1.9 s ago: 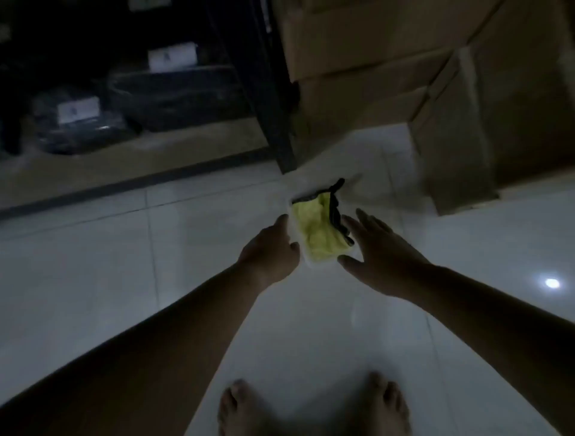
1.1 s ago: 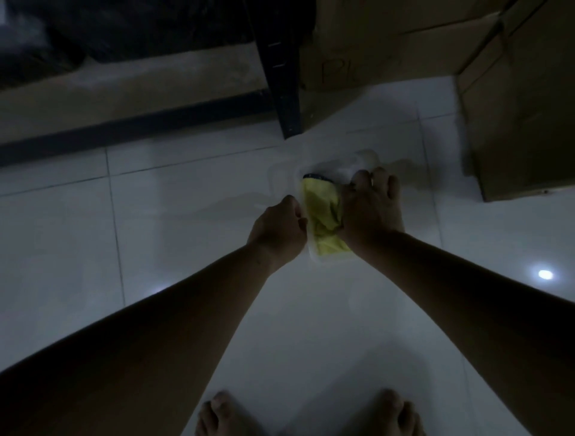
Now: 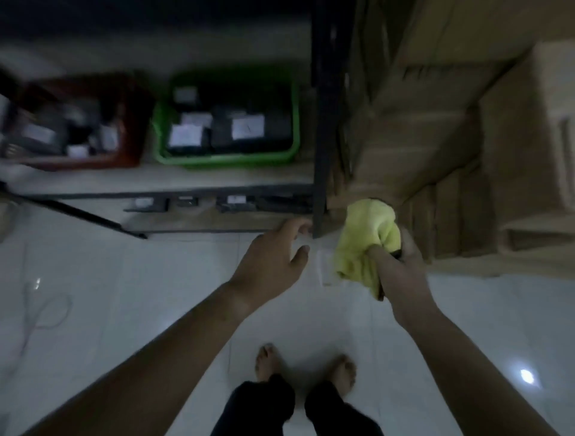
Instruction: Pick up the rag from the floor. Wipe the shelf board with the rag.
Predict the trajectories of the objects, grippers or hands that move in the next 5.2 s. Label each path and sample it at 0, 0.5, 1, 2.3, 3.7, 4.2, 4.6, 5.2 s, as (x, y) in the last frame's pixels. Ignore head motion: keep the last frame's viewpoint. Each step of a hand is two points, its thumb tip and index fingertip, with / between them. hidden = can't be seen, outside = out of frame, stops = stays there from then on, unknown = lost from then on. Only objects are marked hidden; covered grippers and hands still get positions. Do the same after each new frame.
yellow rag with black trim: (367, 245) (305, 132) hidden outside outside outside outside outside
left hand: (304, 244)/(307, 220) (8, 37)/outside outside outside outside outside outside outside
right hand: (372, 248)/(370, 233) (364, 63)/(306, 75) unknown

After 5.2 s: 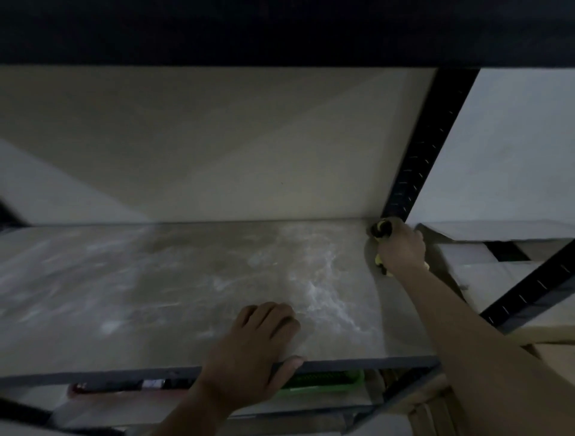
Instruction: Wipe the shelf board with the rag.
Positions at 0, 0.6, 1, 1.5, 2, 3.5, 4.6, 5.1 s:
yellow rag with black trim: (386, 240) (378, 236) (337, 252) (392, 243) (381, 249) (403, 288) (391, 268) (356, 253)
left hand: (299, 354)/(294, 327) (299, 357)/(295, 329) (298, 354)/(294, 327) (298, 355)/(292, 327) (299, 355)/(293, 327) (298, 355)/(294, 326) (259, 358)/(249, 305) (259, 357)/(248, 305)
right hand: (393, 237)/(390, 226) (383, 232)/(375, 222) (336, 252)/(326, 250) (383, 232)/(387, 223) (379, 240)/(375, 231) (407, 298)/(403, 267) (389, 266)/(398, 257) (361, 255)/(347, 237)

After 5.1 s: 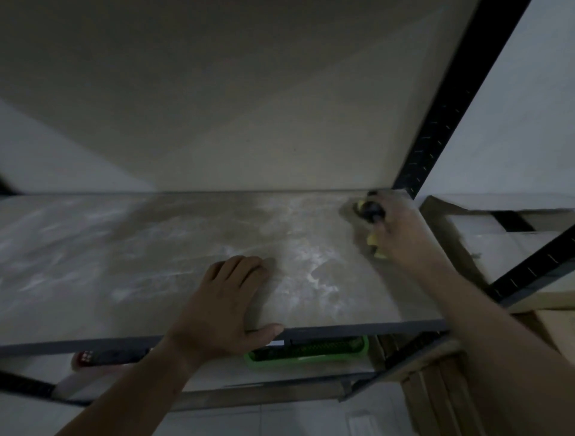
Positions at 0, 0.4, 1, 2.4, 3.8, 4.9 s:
yellow rag with black trim: (374, 220) (330, 241) (377, 251) (394, 252) (352, 204) (328, 200)
right hand: (379, 223)/(365, 204) (326, 248)/(318, 232) (370, 256)/(370, 241) (391, 250)/(400, 230) (357, 199)/(358, 192) (334, 196)/(319, 192)

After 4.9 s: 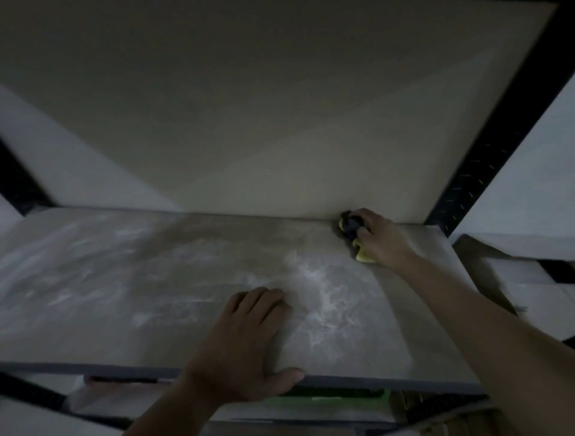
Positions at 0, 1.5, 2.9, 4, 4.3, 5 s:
yellow rag with black trim: (356, 234) (333, 287) (364, 297) (324, 308) (435, 294) (434, 302)
left hand: (301, 372)/(288, 314) (303, 368)/(291, 304) (299, 372)/(285, 316) (302, 369)/(286, 314) (302, 370)/(288, 310) (212, 370)/(213, 295)
right hand: (362, 230)/(347, 225) (327, 269)/(315, 258) (362, 287)/(353, 273) (324, 312)/(320, 288) (430, 283)/(434, 271) (429, 301)/(436, 279)

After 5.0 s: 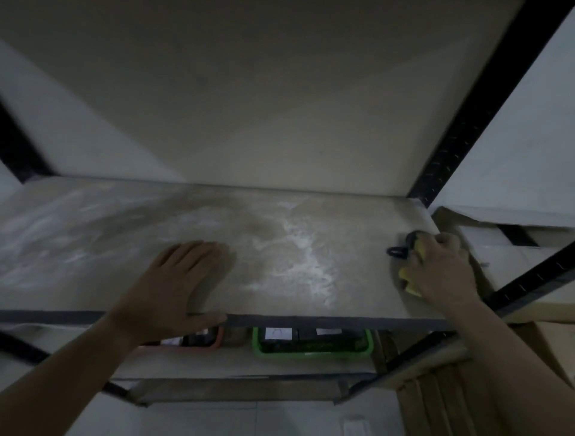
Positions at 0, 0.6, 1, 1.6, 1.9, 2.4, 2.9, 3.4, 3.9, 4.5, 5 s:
yellow rag with black trim: (414, 258) (293, 265) (387, 236) (378, 233) (321, 248) (398, 229) (312, 230) (273, 235) (300, 204) (323, 204) (285, 205)
left hand: (226, 313)/(222, 253) (219, 313)/(213, 261) (220, 312)/(214, 259) stops
right hand: (411, 257)/(416, 239) (301, 256)/(293, 239) (382, 239)/(397, 224) (371, 233)/(381, 232) (320, 256)/(321, 233) (403, 229)/(412, 224) (315, 239)/(317, 214) (276, 237)/(271, 218) (302, 205)/(294, 192) (330, 203)/(323, 191) (290, 206)/(281, 191)

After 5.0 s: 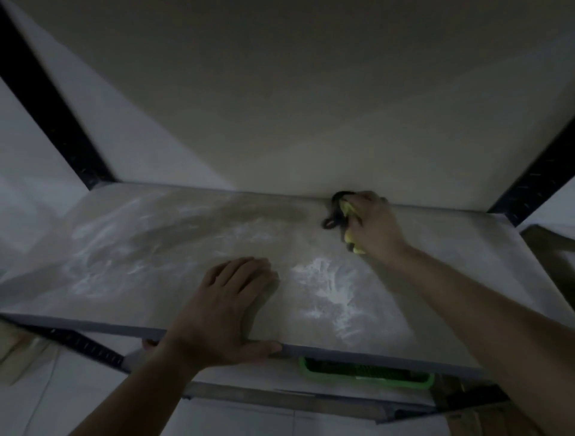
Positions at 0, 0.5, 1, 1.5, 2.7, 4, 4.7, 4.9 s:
yellow rag with black trim: (348, 219) (328, 230) (452, 265) (392, 258) (479, 322) (392, 257) (452, 242) (331, 265)
right hand: (354, 221)/(343, 203) (322, 218)/(310, 207) (455, 274)/(458, 262) (398, 235)/(395, 231) (482, 324)/(478, 282) (392, 269)/(399, 250) (459, 250)/(462, 241) (337, 264)/(334, 245)

